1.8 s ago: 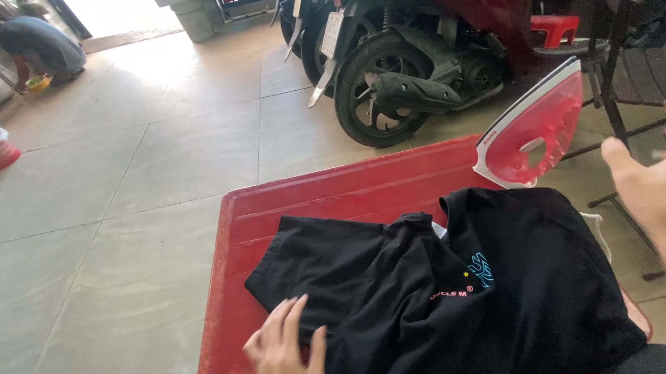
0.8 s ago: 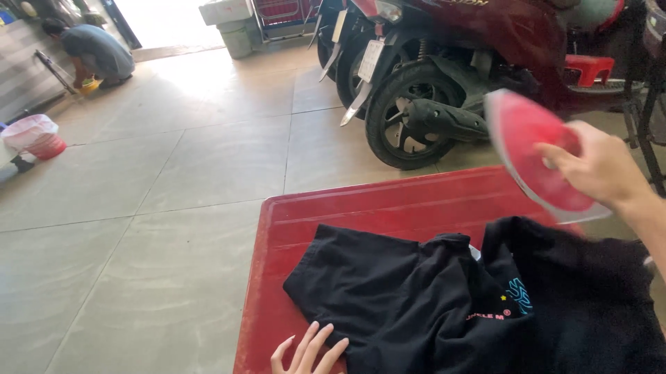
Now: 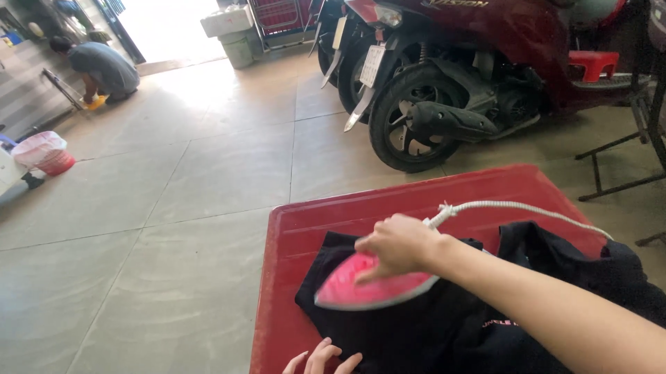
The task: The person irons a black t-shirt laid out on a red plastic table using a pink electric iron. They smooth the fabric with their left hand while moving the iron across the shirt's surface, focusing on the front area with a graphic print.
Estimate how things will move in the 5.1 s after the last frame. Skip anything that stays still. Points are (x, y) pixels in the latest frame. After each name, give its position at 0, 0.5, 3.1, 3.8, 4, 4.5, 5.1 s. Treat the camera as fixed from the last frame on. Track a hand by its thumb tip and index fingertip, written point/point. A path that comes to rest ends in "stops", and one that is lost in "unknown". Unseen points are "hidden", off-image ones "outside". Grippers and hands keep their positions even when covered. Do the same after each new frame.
pink electric iron: (377, 278) (377, 253) (377, 271) (376, 271) (374, 272) (373, 273) (372, 283)
left hand: (348, 359)/(356, 354) (348, 359)/(359, 354) (337, 349)/(345, 337) outside/(345, 345) (356, 373)/(345, 343) (348, 365)/(345, 342) (346, 361)/(346, 341)
right hand: (351, 275)/(373, 249) (348, 244)/(379, 231) (344, 269)/(376, 253) (344, 266)/(376, 248) (342, 271)/(372, 250) (341, 274)/(374, 255) (343, 286)/(375, 268)

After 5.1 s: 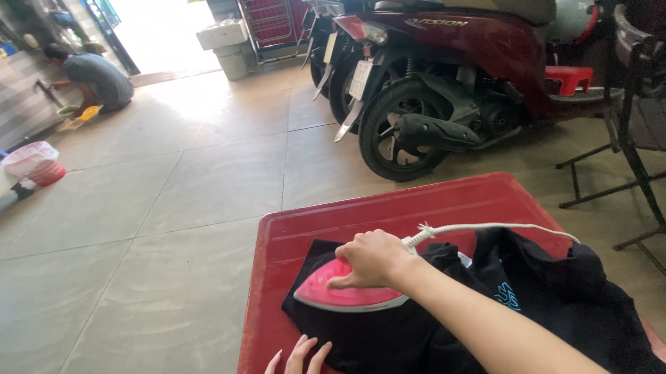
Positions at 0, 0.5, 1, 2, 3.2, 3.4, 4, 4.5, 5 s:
pink electric iron: (353, 284) (353, 289) (350, 290) (351, 286) (350, 292) (352, 288) (352, 293) (353, 315) (369, 300)
left hand: (329, 360)/(330, 342) (331, 360)/(331, 339) (326, 359)/(331, 342) (326, 357)/(331, 342) (336, 368)/(315, 342) (337, 368)/(312, 344) (336, 365)/(314, 351) (326, 365)/(293, 331) (328, 364)/(296, 329)
right hand: (326, 288)/(357, 270) (324, 292)/(357, 274) (321, 291)/(355, 277) (320, 286)/(357, 273) (322, 294)/(353, 278) (320, 288)/(359, 274) (330, 263)/(358, 278) (328, 293)/(356, 298) (345, 281)/(372, 277)

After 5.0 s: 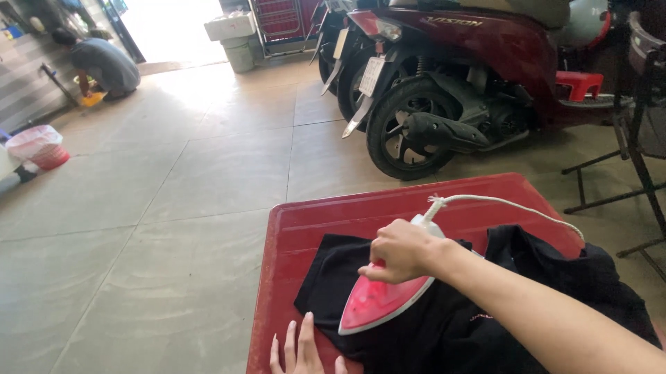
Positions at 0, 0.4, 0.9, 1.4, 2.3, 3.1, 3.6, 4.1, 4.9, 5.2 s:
pink electric iron: (385, 291) (385, 297) (388, 266) (381, 262) (388, 262) (388, 262) (387, 264) (383, 265) stops
left hand: (342, 352)/(311, 317) (341, 360)/(323, 320) (344, 357)/(337, 317) (339, 340)/(347, 328) (341, 344)/(342, 325) (338, 344)/(343, 327) (337, 346)/(343, 328) (342, 351)/(345, 330) stops
right hand: (362, 271)/(388, 269) (362, 278)/(398, 273) (375, 255)/(397, 252) (363, 247)/(390, 242) (363, 239)/(392, 241) (365, 244)/(392, 245) (365, 249)/(394, 249) (363, 255)/(393, 252) (356, 246)/(385, 247) (356, 242)/(385, 246)

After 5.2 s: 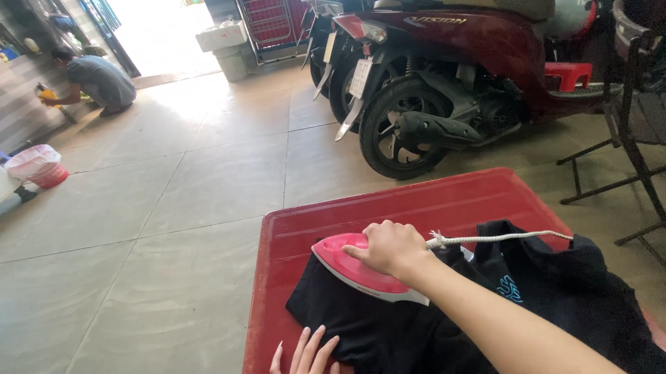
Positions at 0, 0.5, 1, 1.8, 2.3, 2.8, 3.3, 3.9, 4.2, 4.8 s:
pink electric iron: (367, 267) (371, 267) (373, 265) (376, 263) (377, 262) (373, 268) (369, 272) (364, 279) (360, 288) (354, 290)
right hand: (342, 246)/(372, 249) (346, 250)/(375, 248) (349, 245)/(377, 244) (350, 243)/(381, 245) (353, 242)/(380, 242) (350, 256)/(381, 253) (345, 266)/(381, 260) (341, 273)/(375, 263) (337, 278)/(377, 272) (330, 283)/(370, 276)

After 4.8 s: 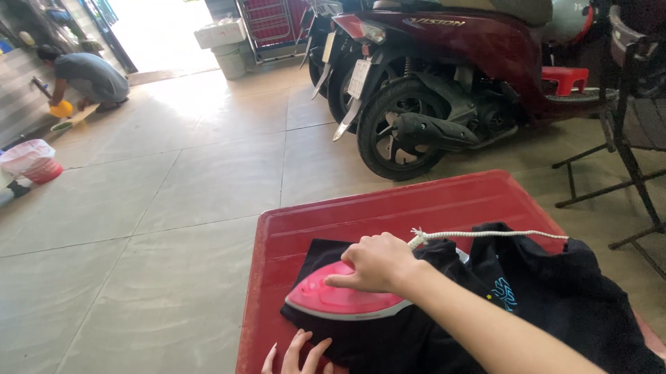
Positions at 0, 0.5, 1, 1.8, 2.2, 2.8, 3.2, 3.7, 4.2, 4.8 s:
pink electric iron: (349, 290) (349, 288) (352, 296) (352, 310) (353, 320) (353, 324) (352, 325) (353, 284) (354, 276) (362, 270)
left hand: (326, 364)/(328, 339) (333, 357)/(301, 330) (329, 357)/(285, 328) (333, 365)/(285, 326) (296, 343)/(299, 320) (288, 342)/(287, 324) (287, 342)/(285, 324) (285, 346)/(295, 322) (321, 354)/(329, 338) (339, 358)/(329, 340)
right hand: (325, 283)/(365, 275) (326, 280)/(365, 274) (331, 292)/(368, 282) (337, 272)/(371, 284) (339, 285)/(371, 289) (338, 285)/(369, 287) (337, 287)/(366, 292) (348, 246)/(366, 266) (328, 261)/(361, 253) (343, 243)/(363, 243)

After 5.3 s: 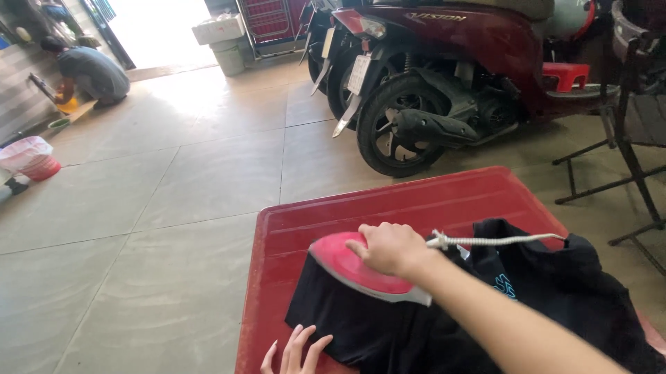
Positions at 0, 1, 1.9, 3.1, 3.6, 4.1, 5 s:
pink electric iron: (366, 266) (371, 264) (371, 266) (362, 277) (359, 284) (358, 298) (357, 322)
left hand: (345, 358)/(330, 336) (319, 351)/(330, 337) (346, 360)/(329, 335) (354, 360)/(330, 337) (355, 368)/(298, 321) (282, 347)/(282, 322) (288, 341)/(291, 320)
right hand: (346, 242)/(368, 245) (351, 233)/(375, 237) (348, 242)/(372, 245) (338, 262)/(361, 261) (335, 270)/(357, 271) (333, 271)/(356, 283) (335, 293)/(372, 298)

